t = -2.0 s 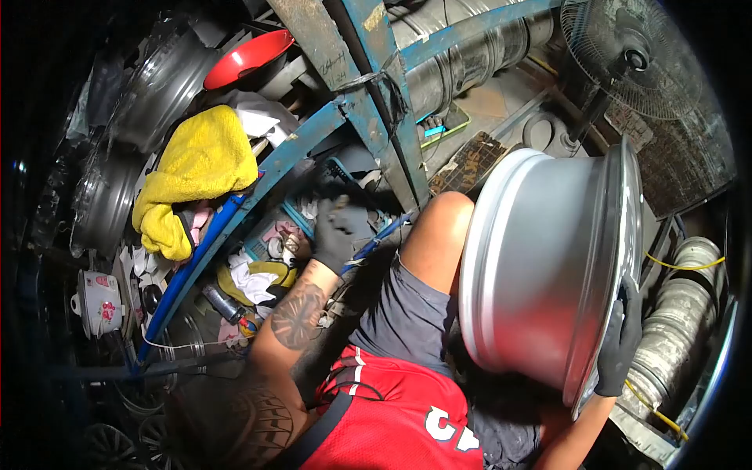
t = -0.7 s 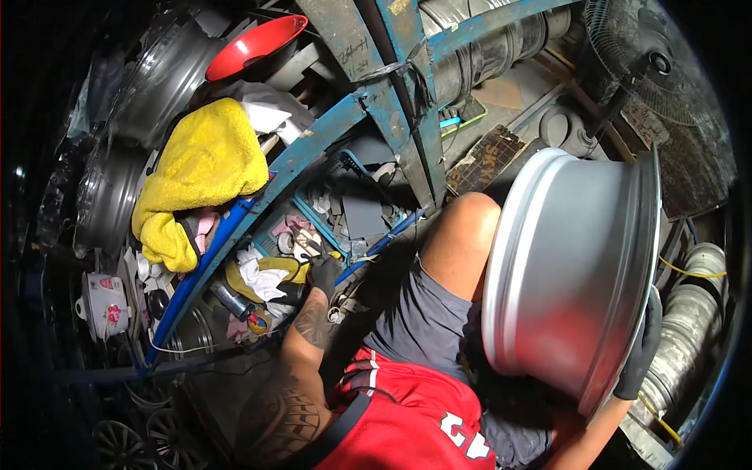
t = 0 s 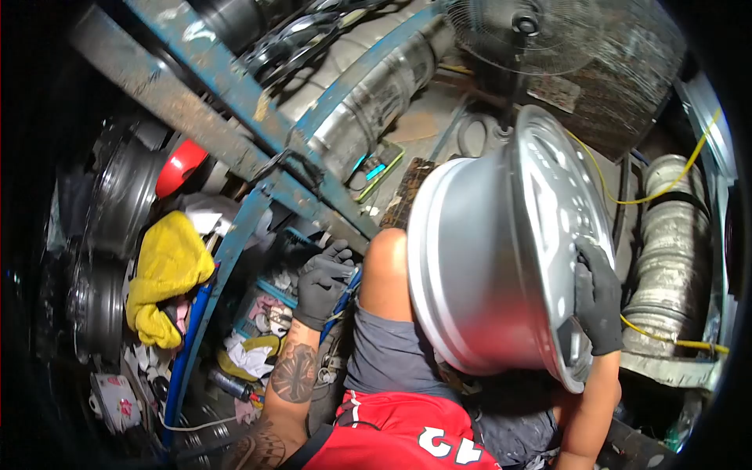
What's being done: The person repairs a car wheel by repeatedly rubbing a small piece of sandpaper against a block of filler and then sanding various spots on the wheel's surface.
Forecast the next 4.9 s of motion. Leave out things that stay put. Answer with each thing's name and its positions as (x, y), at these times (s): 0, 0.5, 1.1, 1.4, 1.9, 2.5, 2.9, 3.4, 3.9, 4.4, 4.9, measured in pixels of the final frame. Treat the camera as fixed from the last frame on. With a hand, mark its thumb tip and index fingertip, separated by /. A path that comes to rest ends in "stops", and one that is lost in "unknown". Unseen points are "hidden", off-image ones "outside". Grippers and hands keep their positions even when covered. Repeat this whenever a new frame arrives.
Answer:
silver alloy car wheel: (512, 253) (564, 269) (550, 258) stops
gray sandpaper piece with yellow backing: (343, 270) (645, 242) (630, 216) (635, 226) (648, 253) (652, 243) (651, 235) (640, 242) (656, 240) (660, 245) (662, 247)
left hand: (325, 280)/(341, 246) (642, 258)/(646, 255) (619, 218)/(616, 215) (621, 228)/(620, 227) (639, 234)/(643, 230) (667, 218)/(652, 223) (663, 213)/(644, 217) (644, 234)/(638, 228) (667, 225)/(657, 222) (668, 231)/(661, 227) (663, 237)/(663, 232)
right hand: (583, 269)/(581, 243) (642, 260)/(644, 221) (633, 220)/(633, 220) (638, 227)/(643, 225) (654, 249)/(653, 259) (658, 242)/(658, 244) (663, 250)/(662, 229) (658, 243)/(658, 239) (668, 237)/(662, 234) stops

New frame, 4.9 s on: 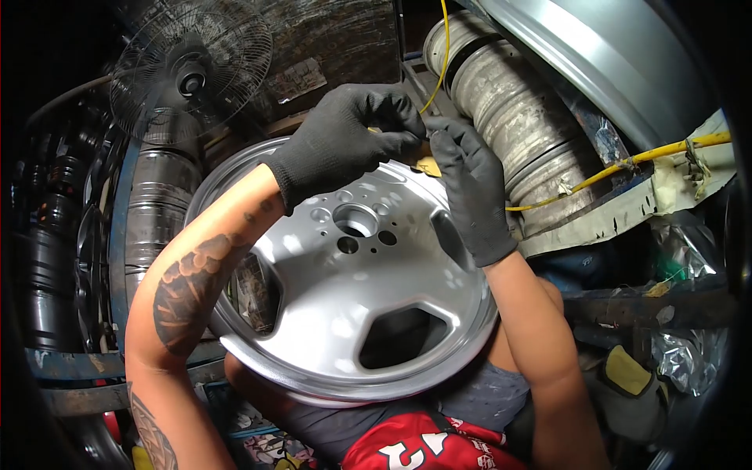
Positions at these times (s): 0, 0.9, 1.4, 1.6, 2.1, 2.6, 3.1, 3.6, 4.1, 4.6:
gray sandpaper piece with yellow backing: (425, 155) (432, 152) (420, 143) (413, 147) (407, 186) (423, 154) (422, 148) (428, 129) (359, 236) (346, 248)
left hand: (411, 148)/(408, 142) (419, 148)/(417, 137) (413, 143)/(414, 129) (409, 146)/(407, 130) (398, 202)/(432, 165) (419, 184)/(432, 153) (420, 147)/(401, 150) (419, 130)/(409, 133) (166, 208)/(179, 197) (170, 221)/(179, 204)
right hand: (430, 139)/(422, 138) (438, 149)/(427, 157) (426, 155)/(425, 144) (418, 159)/(423, 140) (400, 193)/(392, 170) (424, 152)/(416, 150) (421, 157)/(416, 154) (433, 143)/(420, 132) (374, 240)/(370, 225) (359, 249)/(358, 242)

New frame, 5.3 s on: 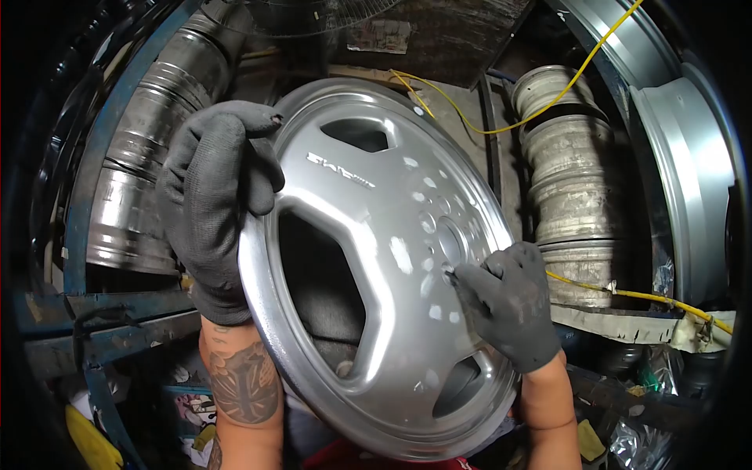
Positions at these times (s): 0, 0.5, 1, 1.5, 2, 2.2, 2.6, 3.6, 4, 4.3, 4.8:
left hand: (221, 124)/(264, 113) (219, 128)/(263, 114) (284, 170)/(268, 106) (251, 154)/(263, 111) (272, 175)/(248, 108) (264, 186)/(241, 114) (259, 174)/(241, 117) (222, 158)/(261, 126) (206, 151)/(258, 119) (218, 157)/(257, 121) (223, 159)/(258, 116)

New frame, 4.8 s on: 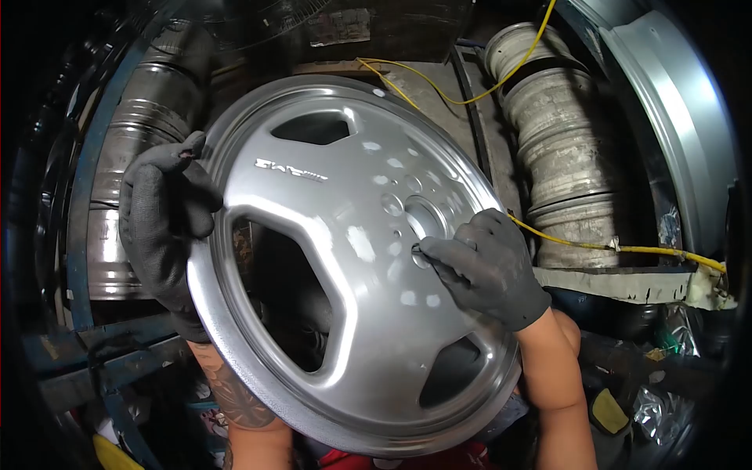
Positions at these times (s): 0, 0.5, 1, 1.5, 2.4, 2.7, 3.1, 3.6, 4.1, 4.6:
silver alloy car wheel: (355, 264) (359, 265) (363, 265) (374, 268) (371, 269) (369, 270) (357, 277) (331, 301) (334, 314) (332, 317)
gray sandpaper piece with yellow backing: (417, 250) (421, 249) (426, 252) (429, 251) (445, 259) (433, 256) (455, 234) hidden hidden hidden
left hand: (158, 188)/(182, 144) (162, 189)/(185, 147) (185, 193)/(181, 145) (210, 231)/(171, 145) (205, 225)/(180, 149) (206, 222)/(181, 151) (237, 201)/(208, 153) (433, 463)/(391, 436) (184, 408)/(205, 419) (234, 419)/(236, 411)
right hand: (436, 261)/(430, 250) (439, 261)/(432, 250) (439, 260)/(433, 249) (441, 262)/(438, 249) (455, 263)/(459, 255) (453, 263)/(447, 252) (473, 244)/(471, 227) (525, 336)/(517, 265) (436, 329)/(415, 309) (425, 336)/(402, 324)

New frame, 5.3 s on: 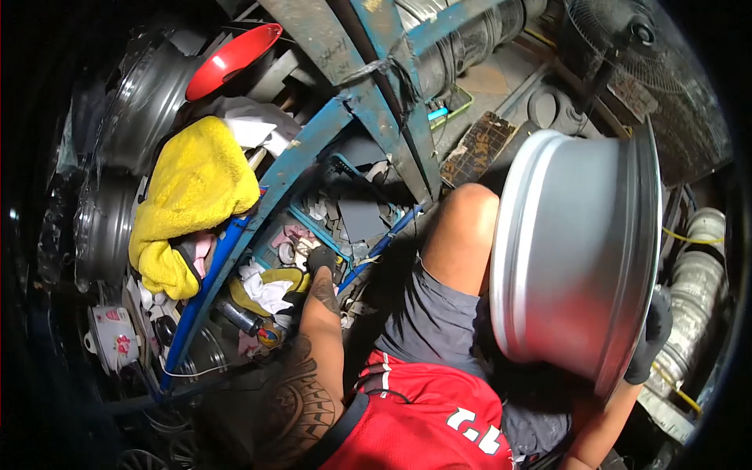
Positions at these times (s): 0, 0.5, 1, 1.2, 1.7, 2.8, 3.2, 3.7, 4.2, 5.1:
silver alloy car wheel: (576, 256) (579, 255) (576, 255) (574, 257) (582, 253) (612, 267) stops
gray sandpaper piece with yellow backing: hidden hidden hidden hidden hidden hidden hidden hidden (714, 261) (707, 279)
gray sandpaper piece with yellow backing: hidden hidden hidden hidden (382, 233) (709, 302) (700, 308) (698, 305) (705, 294) (704, 296)
left hand: (329, 248)/(328, 249) (322, 252)/(321, 252) (315, 252)/(316, 250) (315, 248)/(316, 244) (367, 223)/(366, 204) (715, 301)/(718, 284) (708, 301)/(707, 290) (711, 291)/(708, 289) (708, 278)/(709, 273) (706, 281)/(712, 269)
right hand: (638, 313)/(644, 293) (637, 318)/(644, 295) (639, 316)/(644, 293) (639, 316)/(643, 293) (638, 320)/(644, 301) (713, 312)/(713, 293) (702, 312)/(700, 307) (698, 308)/(697, 307) (695, 315)/(718, 300) (702, 312)/(714, 298)

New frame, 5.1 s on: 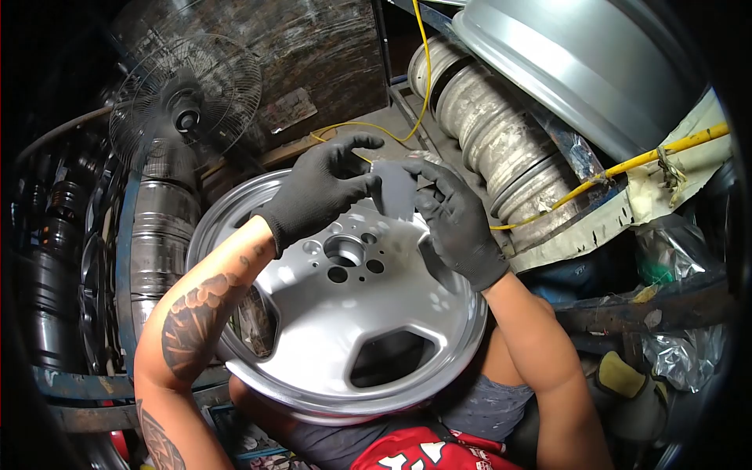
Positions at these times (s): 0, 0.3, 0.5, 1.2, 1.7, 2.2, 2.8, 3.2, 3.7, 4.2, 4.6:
gray sandpaper piece with yellow backing: (395, 190) (383, 237) (377, 233) (394, 189) (395, 193) (402, 199) (404, 206) (417, 204) (421, 202) (414, 191) (412, 181)
left hand: (375, 184)/(378, 154) (377, 222)/(388, 200) (378, 225)/(395, 202) (387, 172)/(382, 180) (388, 168)/(380, 181) (383, 174)/(382, 165) (389, 186)/(391, 175) (398, 200)/(391, 193) (403, 189)/(400, 182) (397, 192)/(394, 182) (401, 183)/(401, 168)
right hand: (408, 203)/(405, 166) (394, 243)/(382, 200) (382, 239)/(377, 212) (399, 176)/(395, 175) (400, 178)/(394, 169) (408, 180)/(397, 172) (413, 188)/(403, 176) (422, 175)/(413, 187) (426, 180)/(418, 180) (419, 184)/(410, 193) (416, 188)/(411, 175)

